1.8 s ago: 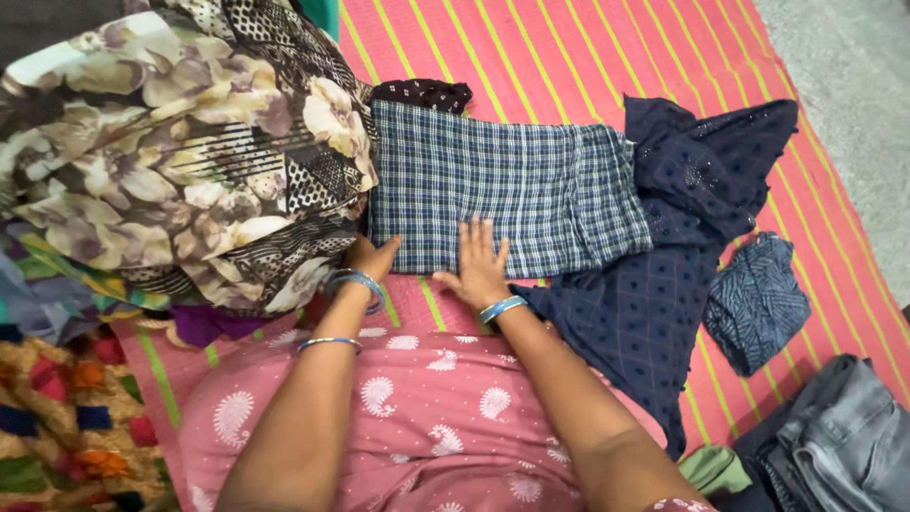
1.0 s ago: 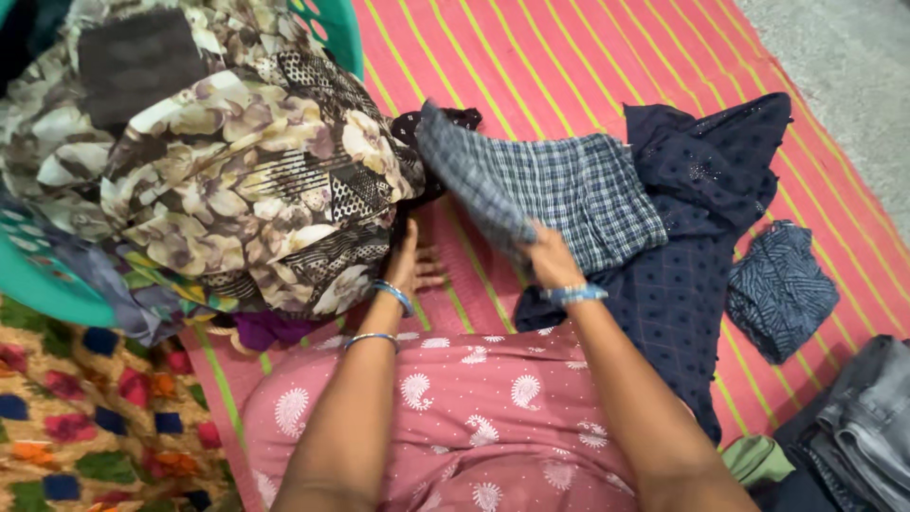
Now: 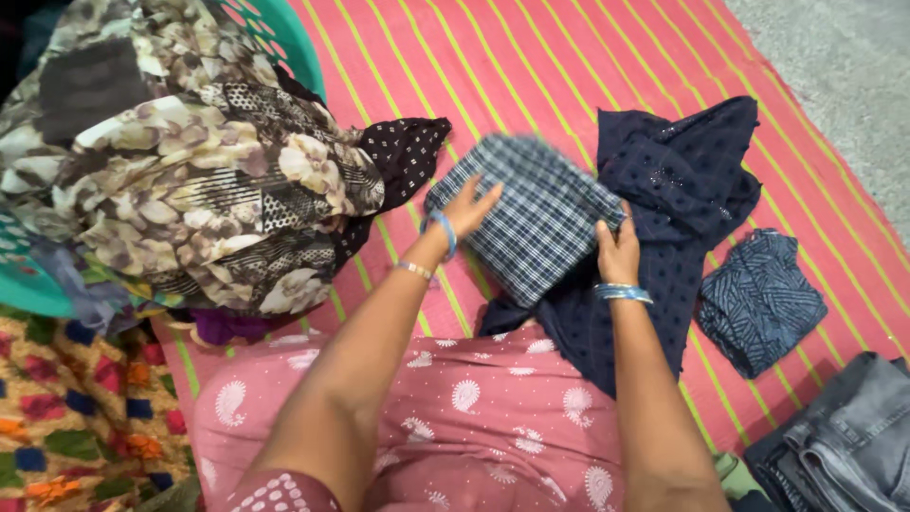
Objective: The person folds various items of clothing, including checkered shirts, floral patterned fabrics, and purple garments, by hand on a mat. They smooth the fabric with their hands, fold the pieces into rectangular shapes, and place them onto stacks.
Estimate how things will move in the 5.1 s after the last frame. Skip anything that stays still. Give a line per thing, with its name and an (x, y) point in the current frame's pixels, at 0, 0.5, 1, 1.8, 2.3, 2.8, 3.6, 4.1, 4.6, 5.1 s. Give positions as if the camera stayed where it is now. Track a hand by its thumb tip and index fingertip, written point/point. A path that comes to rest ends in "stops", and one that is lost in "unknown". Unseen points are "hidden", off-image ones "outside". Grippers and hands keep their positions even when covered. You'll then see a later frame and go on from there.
blue checkered garment: (529, 216) (525, 200) (458, 238) (437, 258) (434, 263) (434, 265) (443, 274) (571, 313) outside outside
left hand: (498, 188)/(480, 173) (427, 263)/(417, 252) (397, 239)/(404, 236) (454, 265)/(454, 218) (428, 253)/(407, 209) (384, 281)/(339, 256) (385, 261)/(394, 246) (455, 331)/(500, 279) (639, 479)/(655, 459) outside/(700, 472)
right hand: (596, 225)/(610, 209) (470, 246)/(467, 209) (459, 293)/(435, 258) (451, 242)/(460, 214) (456, 271)/(473, 238) (468, 301)/(484, 276) (492, 346)/(500, 322) (571, 341)/(529, 324) outside outside

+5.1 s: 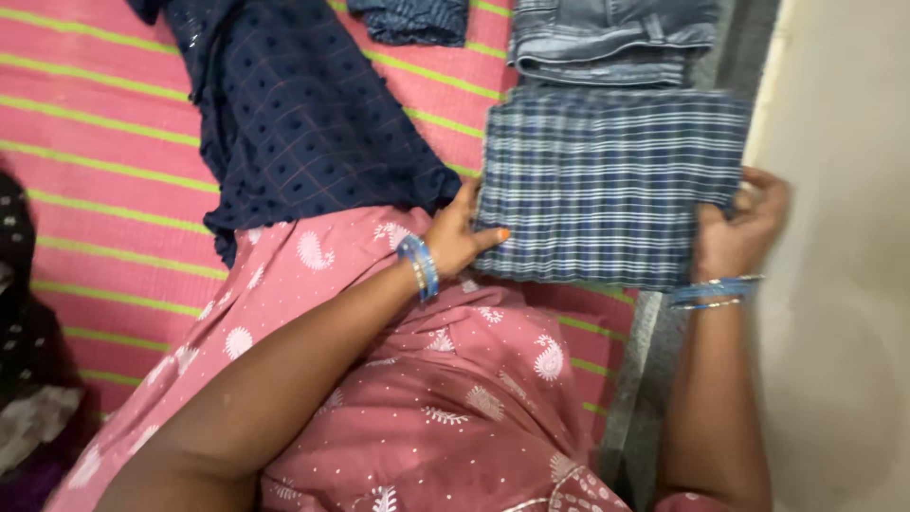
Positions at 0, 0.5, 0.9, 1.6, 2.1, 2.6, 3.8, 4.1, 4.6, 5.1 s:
blue checkered garment: (611, 188) (565, 202) (537, 182) (493, 277) stops
dark brown blouse with white dots: (21, 306) (21, 306) (21, 306) (21, 306) (21, 306) outside (176, 308) (32, 414) (157, 337) (138, 309)
left hand: (507, 235)/(489, 177) (522, 300)/(544, 183) (498, 304)/(516, 195) (259, 239)/(199, 176) (40, 321)/(10, 306) (58, 311)/(42, 305) (119, 356)/(83, 336) (176, 412)/(165, 405) (224, 256)/(188, 248) (291, 327)/(283, 296)
right hand: (703, 208)/(744, 169) (557, 219)/(582, 171) (583, 218)/(588, 191) (532, 151)/(552, 126) (266, 219)/(242, 175) (222, 279)/(184, 258) (305, 152)/(295, 173) (358, 192)/(342, 206) (328, 220)/(306, 229) (183, 208)/(154, 171)

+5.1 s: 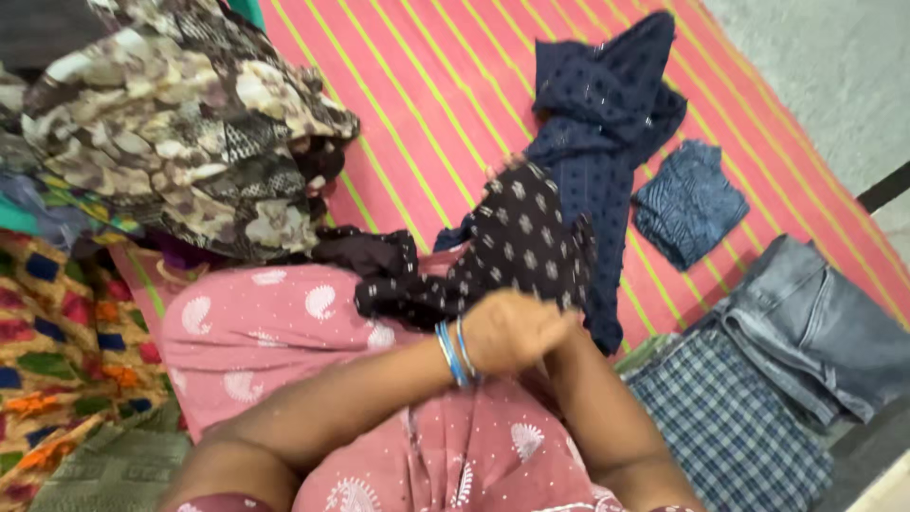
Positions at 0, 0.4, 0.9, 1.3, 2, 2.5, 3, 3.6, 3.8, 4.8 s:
dark brown blouse with white dots: (498, 256) (536, 309) (479, 287) (488, 273) (484, 276) (463, 274) (501, 257) (503, 236) (476, 241) (482, 270)
left hand: (555, 335)/(572, 316) (525, 260)/(509, 222) (470, 187)/(476, 190) (473, 167)/(475, 150) (448, 206)/(469, 168) (459, 192)/(453, 186) (457, 251)/(427, 235) (331, 126)/(345, 119) (398, 238)/(404, 240) (388, 198)/(399, 171)
right hand: (517, 221)/(515, 191) (561, 182)/(524, 142) (542, 260)/(511, 242) (579, 270)/(570, 240) (570, 295)/(585, 249) (576, 291)/(584, 289) (613, 275)/(620, 250) (705, 267)/(708, 250) (629, 320)/(631, 306) (602, 189)/(592, 179)

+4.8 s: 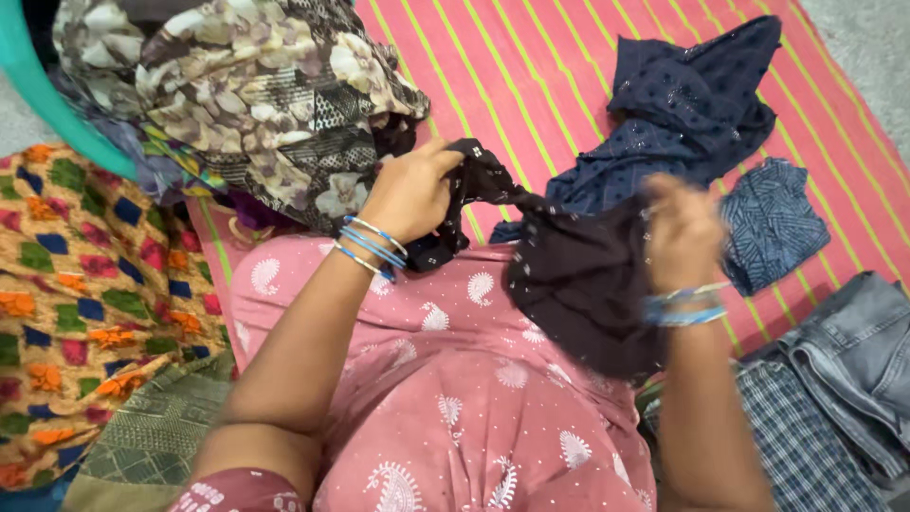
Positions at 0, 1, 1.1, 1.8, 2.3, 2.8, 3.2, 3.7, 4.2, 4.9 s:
dark brown blouse with white dots: (562, 263) (549, 262) (569, 255) (485, 242) (531, 252) (526, 259) (517, 251) (545, 250) (531, 263) (520, 267)
left hand: (445, 181)/(458, 154) (561, 344)/(600, 306) (551, 306)/(586, 263) (380, 182)/(383, 147) (481, 321)/(500, 235) (451, 234)/(450, 235) (467, 239)/(469, 230) (502, 303)/(507, 278) (456, 270)/(470, 252) (390, 213)/(392, 203)
right hand: (665, 194)/(655, 182) (496, 185)/(481, 166) (496, 189)/(479, 171) (602, 281)/(654, 215) (515, 291)/(567, 211) (520, 300)/(489, 276) (517, 268)/(520, 262) (520, 293)/(520, 269) (652, 245)/(661, 217) (657, 222)/(669, 210)

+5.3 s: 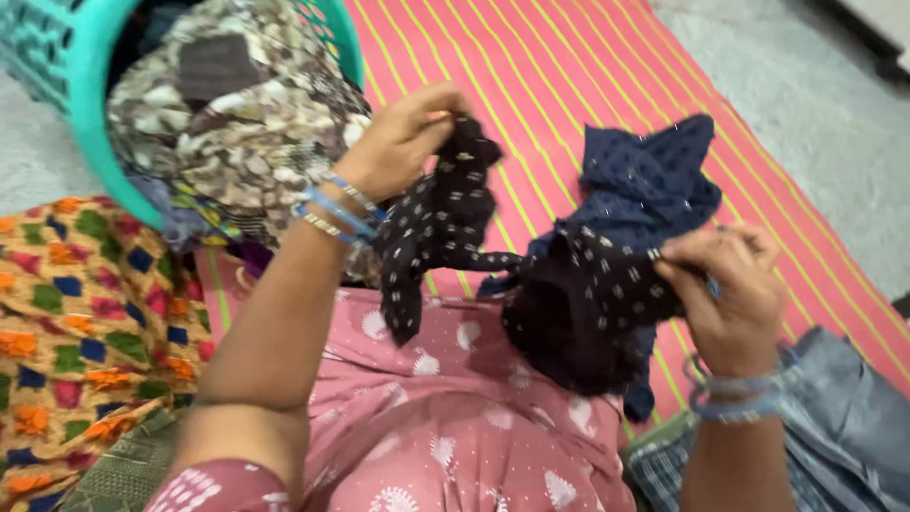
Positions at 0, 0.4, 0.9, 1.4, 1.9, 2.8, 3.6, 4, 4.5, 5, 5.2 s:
dark brown blouse with white dots: (533, 277) (548, 313) (558, 322) (572, 307) (586, 305) (614, 193) (552, 310) (550, 302) (547, 305) (548, 302) (554, 300)
left hand: (450, 129)/(465, 121) (564, 203)/(581, 196) (506, 244)/(507, 248) (484, 256)/(472, 248) (528, 353)/(528, 248) (556, 205)/(570, 147) (506, 372)/(505, 350) (511, 279)/(502, 260) (526, 260)/(523, 242) (533, 220)/(526, 211) (518, 256)/(511, 258)
right hand: (661, 273)/(671, 260) (582, 250)/(581, 241) (626, 289)/(623, 277) (646, 266)/(655, 257) (675, 301)/(674, 293) (745, 230)/(755, 234) (636, 388)/(628, 372) (559, 350)/(551, 333) (552, 362)/(542, 335) (550, 360)/(543, 329) (555, 357)/(564, 314)

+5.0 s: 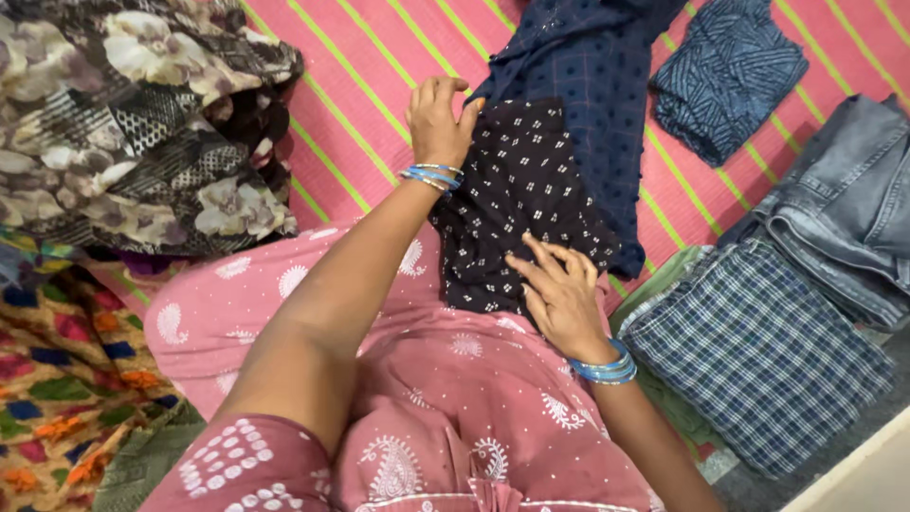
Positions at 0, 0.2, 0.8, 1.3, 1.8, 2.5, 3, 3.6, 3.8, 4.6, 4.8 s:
dark brown blouse with white dots: (519, 203) (525, 203) (521, 206) (531, 207) (542, 212) outside (415, 79) (420, 92) (423, 98) (434, 95) (430, 90)
left hand: (480, 106)/(467, 95) (465, 168)/(458, 171) (490, 303)/(466, 296) (503, 327)/(521, 264) (484, 281)/(502, 258) outside (320, 125)/(315, 112) (366, 133)/(349, 80) (374, 122)/(359, 84) (370, 114)/(357, 104) (384, 124)/(343, 86)
right hand: (524, 292)/(511, 259) (529, 291)/(533, 240) (552, 212)/(555, 176) (565, 277)/(550, 237) (611, 308)/(594, 280) outside (330, 214)/(311, 190) (466, 32)/outside (468, 39)/outside outside (448, 37)/outside

